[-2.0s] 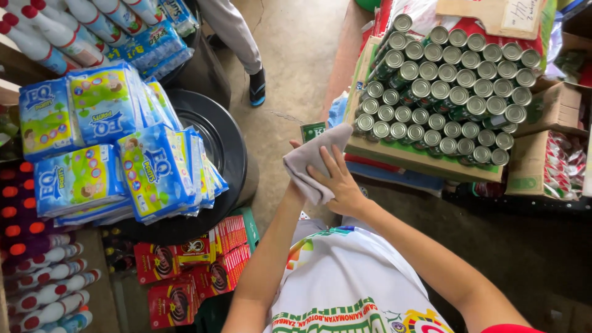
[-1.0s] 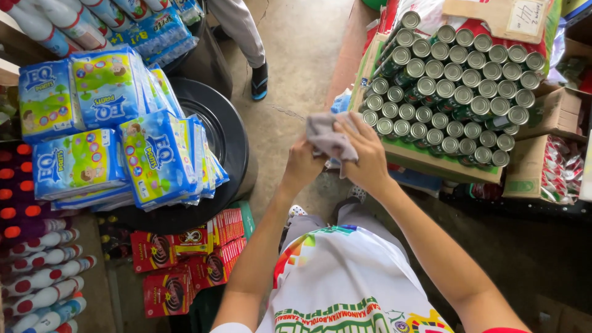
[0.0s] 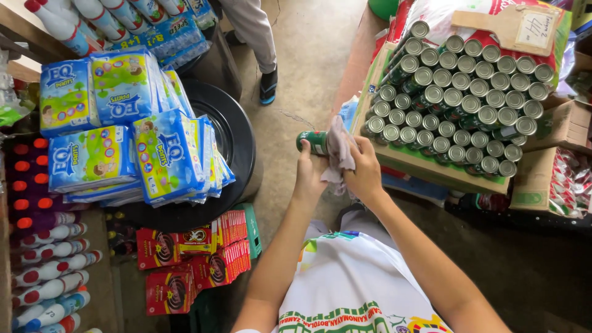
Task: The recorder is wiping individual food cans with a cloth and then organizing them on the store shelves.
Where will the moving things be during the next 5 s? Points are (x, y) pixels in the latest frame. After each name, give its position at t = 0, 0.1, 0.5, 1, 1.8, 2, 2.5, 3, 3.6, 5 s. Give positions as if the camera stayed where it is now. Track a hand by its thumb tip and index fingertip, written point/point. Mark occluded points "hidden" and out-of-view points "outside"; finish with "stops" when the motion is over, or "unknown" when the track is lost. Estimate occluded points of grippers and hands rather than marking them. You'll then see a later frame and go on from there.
light gray wiping cloth: (339, 153) (339, 167) (344, 163) (371, 164) (351, 178) (358, 168) (357, 167) (340, 158) (337, 158) (400, 118)
green KIM sardine can: (314, 142) (312, 142) (314, 140) (316, 146) (330, 154) (329, 155) (331, 156) (322, 152) (325, 158) (369, 126)
left hand: (302, 138)/(323, 132) (298, 137)/(320, 131) (302, 135)/(327, 133) (327, 156)/(312, 133) (325, 162)/(327, 137) (323, 163)/(327, 137) (337, 162)/(329, 140) (308, 146)/(321, 141) (318, 145)/(330, 142) (377, 135)/(363, 120)
right hand: (345, 164)/(341, 139) (348, 177)/(338, 150) (350, 171)/(335, 150) (376, 164)/(366, 148) (358, 179)/(332, 160) (357, 177)/(340, 158) (355, 160)/(352, 136) (338, 170)/(338, 142) (334, 172)/(338, 143) (391, 132)/(395, 115)

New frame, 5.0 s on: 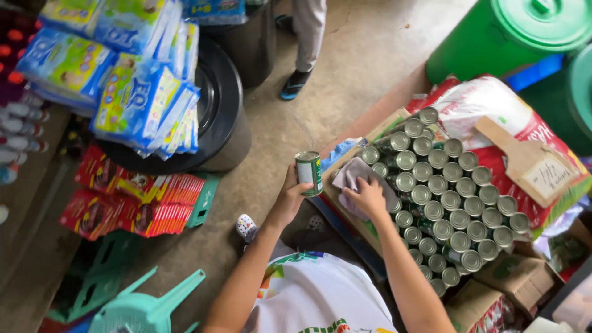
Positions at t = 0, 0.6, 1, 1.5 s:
green KIM sardine can: (309, 174) (257, 203) (159, 192) (30, 209)
left hand: (309, 186)/(308, 166) (238, 207)/(250, 187) (148, 211)/(152, 189) (70, 225)/(19, 219)
right hand: (344, 191)/(358, 178) (262, 203)/(256, 192) (166, 190)/(164, 179) (33, 223)/(27, 200)

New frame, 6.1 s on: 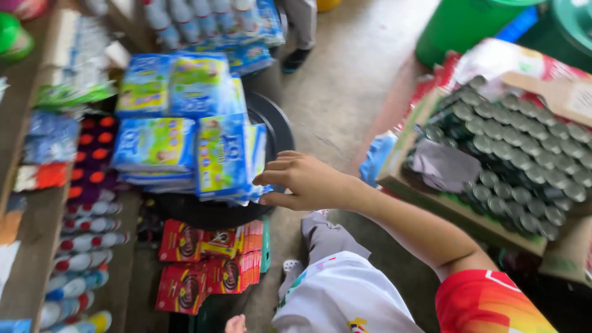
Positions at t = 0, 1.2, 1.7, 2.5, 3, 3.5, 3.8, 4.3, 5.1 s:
light gray wiping cloth: (444, 166) (444, 166) (444, 166) (441, 152) (370, 193) (375, 184) (385, 162) (405, 187) (384, 164)
green KIM sardine can: hidden (504, 136) (473, 148) (384, 204) (361, 189) (371, 165) hidden hidden (386, 191)
left hand: (241, 308)/(239, 307) (343, 237)/(337, 235) (445, 177)/(433, 154) (387, 204)/(372, 192) (362, 176)/(366, 168) (364, 167)/(375, 157) (368, 161)/(378, 150) (397, 177)/(400, 162) (372, 188)/(378, 174)
right hand: (261, 205)/(254, 188) (470, 131)/(499, 125) (468, 156)/(490, 137) (443, 164)/(440, 146) (387, 210)/(393, 175) (385, 202)/(396, 169) (408, 169)/(416, 140) (431, 201)/(424, 180) (398, 192)/(392, 171)

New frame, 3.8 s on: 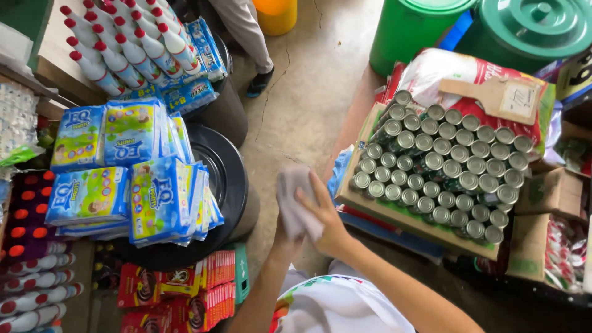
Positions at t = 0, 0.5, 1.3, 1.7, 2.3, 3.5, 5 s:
light gray wiping cloth: (297, 201) (324, 221) (307, 198) (306, 183) (319, 205) (344, 187) (342, 174)
green KIM sardine can: hidden hidden (305, 228) (311, 221) (303, 212) (330, 174) (347, 194)
left hand: (283, 200)/(298, 186) (313, 213)/(319, 195) (288, 226)/(298, 210) (291, 216)/(301, 200) (304, 209)/(299, 198) (325, 176)/(337, 169) (360, 198)/(345, 178)
right hand: (306, 210)/(303, 183) (337, 237)/(321, 220) (311, 229)/(301, 209) (309, 212)/(302, 191) (325, 221)/(314, 198) (357, 204)/(346, 186) (363, 190)/(347, 172)

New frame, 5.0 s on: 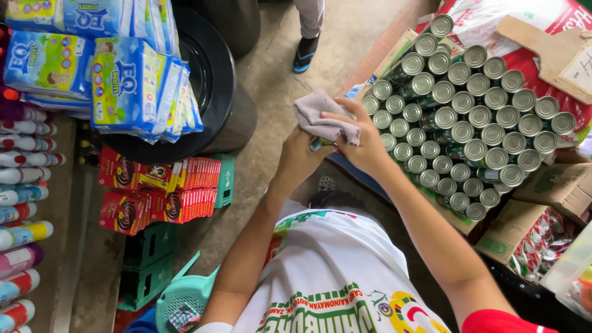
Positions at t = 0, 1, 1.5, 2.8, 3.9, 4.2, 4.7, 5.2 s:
light gray wiping cloth: (324, 117) (277, 148) (249, 177) (336, 152) (398, 120) (396, 123) (394, 128) (394, 128)
green KIM sardine can: (320, 142) (253, 157) (240, 155) (306, 137) (328, 137) (328, 143) (304, 175) (227, 192)
left hand: (333, 149)/(322, 122) (248, 163)/(255, 142) (225, 151)/(251, 150) (294, 129)/(319, 130) (312, 129)/(327, 125) (312, 136)/(330, 128) (276, 153)/(319, 158) (207, 203)/(227, 190)
right hand: (338, 140)/(323, 117) (280, 142)/(276, 134) (255, 197)/(242, 162) (332, 172)/(325, 147) (387, 141)/(388, 112) (371, 155)/(382, 119) (326, 148)/(309, 134) (219, 181)/(217, 164)

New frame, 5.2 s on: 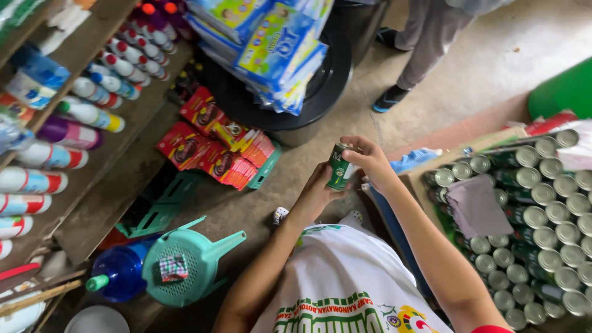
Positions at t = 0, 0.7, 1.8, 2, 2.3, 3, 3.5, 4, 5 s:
green KIM sardine can: (341, 166) (209, 143) outside hidden hidden hidden hidden hidden hidden
left hand: (324, 165)/(341, 165) (192, 152)/(214, 138) outside outside unknown
right hand: (345, 154)/(341, 140) (213, 136)/(202, 115) outside unknown

